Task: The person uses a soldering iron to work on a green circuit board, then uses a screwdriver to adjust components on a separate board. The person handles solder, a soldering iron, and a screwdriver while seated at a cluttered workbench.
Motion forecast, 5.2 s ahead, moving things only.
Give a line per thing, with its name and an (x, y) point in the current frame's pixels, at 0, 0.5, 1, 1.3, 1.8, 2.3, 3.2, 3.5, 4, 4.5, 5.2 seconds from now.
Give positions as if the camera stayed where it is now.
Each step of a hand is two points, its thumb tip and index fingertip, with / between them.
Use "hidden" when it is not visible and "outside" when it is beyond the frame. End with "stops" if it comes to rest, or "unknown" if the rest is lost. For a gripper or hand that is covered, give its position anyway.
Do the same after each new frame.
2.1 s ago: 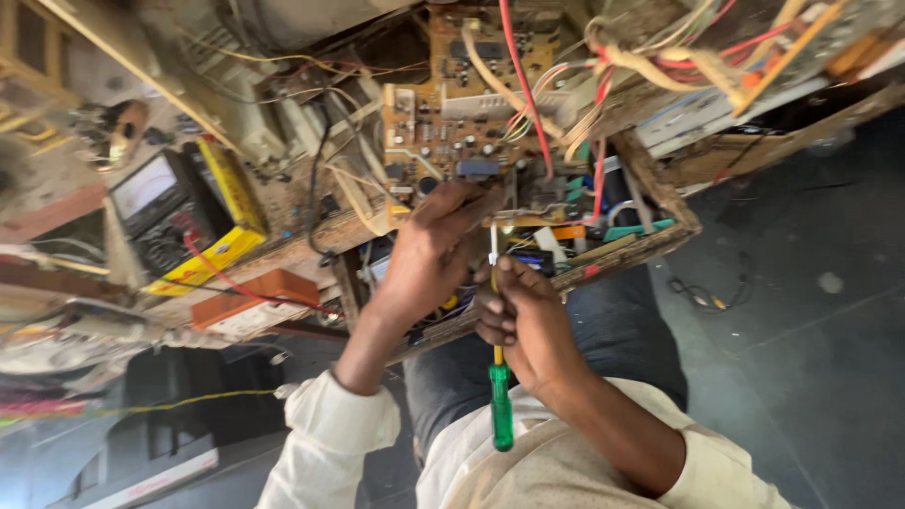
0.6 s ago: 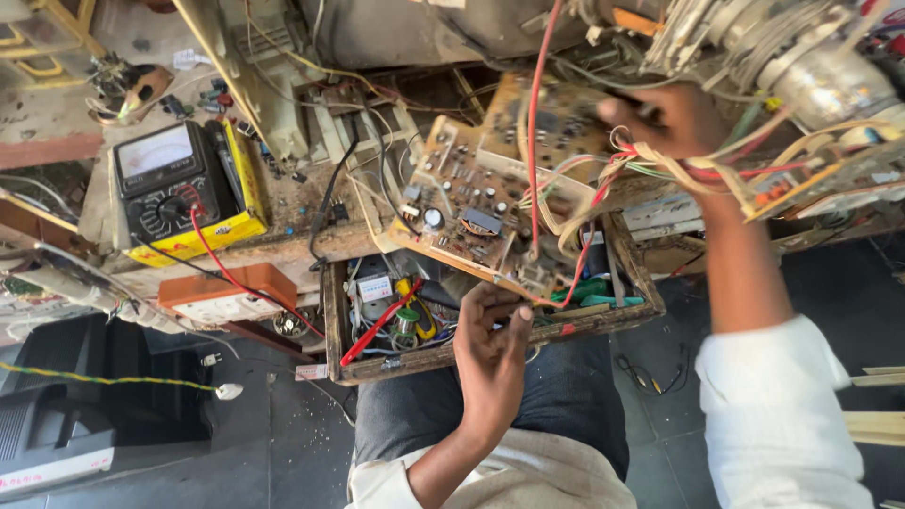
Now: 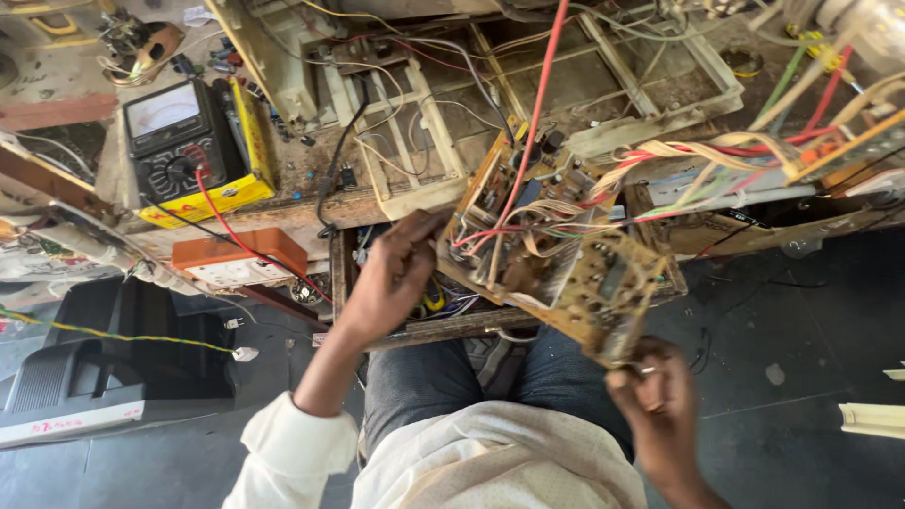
brown circuit board with wires: (549, 247) (532, 246) (524, 247) (527, 237) (526, 229) stops
left hand: (424, 252)/(447, 215) (434, 214)/(450, 197) (428, 221)/(437, 193) (425, 222)/(427, 194) (427, 290)/(408, 275) (473, 310)/(463, 297) (572, 349)/(581, 331) (559, 338)/(569, 332) (549, 360)/(552, 361) (532, 345)/(542, 359) (551, 351)/(558, 351)
right hand: (614, 379)/(631, 350) (577, 385)/(572, 369) (589, 379)/(576, 373) (634, 352)/(629, 339) (871, 144)/(898, 115) (823, 171)/(842, 166) (596, 338)/(596, 323) (590, 341)/(588, 325) (662, 266)/(663, 269) (629, 249)/(635, 235) (580, 366)/(560, 354)

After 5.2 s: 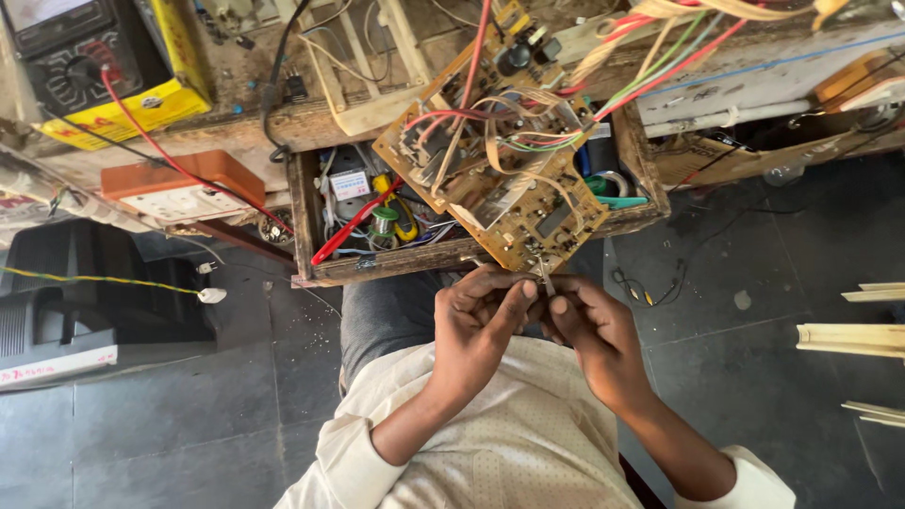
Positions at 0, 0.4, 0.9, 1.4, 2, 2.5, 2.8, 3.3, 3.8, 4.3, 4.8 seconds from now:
small thin metal tool: (549, 287) (543, 286) (540, 285) (532, 292) (530, 293) (540, 292) (540, 293) (535, 285) (525, 288) (524, 288) (532, 291)
left hand: (529, 287)/(536, 287) (523, 283)/(527, 292) (516, 279)/(524, 291) (508, 274)/(518, 277) (501, 273)/(515, 277) (532, 292)/(537, 289) (534, 300)/(536, 298) (529, 291)/(531, 298) (522, 293)/(520, 300) (521, 295)/(523, 302) (524, 302)/(528, 305)
right hand: (559, 301)/(538, 291) (558, 305)/(535, 294) (554, 301)/(528, 291) (538, 311)/(521, 291) (539, 315)/(524, 288) (546, 311)/(528, 291) (544, 310)/(535, 313) (545, 303)/(534, 299) (536, 298)/(531, 307) (535, 302)/(527, 307) (542, 308)/(528, 317)

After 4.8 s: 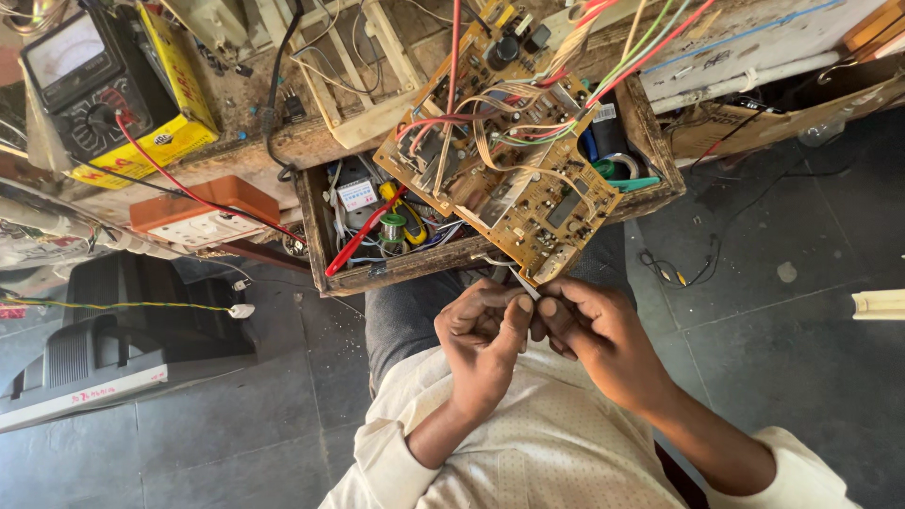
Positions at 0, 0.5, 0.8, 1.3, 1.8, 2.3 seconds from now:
small thin metal tool: (532, 290) (522, 303) (525, 289) (533, 280) (532, 281) (556, 264)
left hand: (524, 301)/(529, 304) (526, 294)/(519, 305) (527, 287)/(522, 295) (528, 294)/(529, 285) (526, 294)/(523, 288) (529, 285)/(536, 280)
right hand: (543, 306)/(530, 316) (554, 319)/(535, 310) (549, 306)/(538, 307) (543, 293)/(538, 307) (559, 296)/(537, 277) (561, 276)/(554, 275)

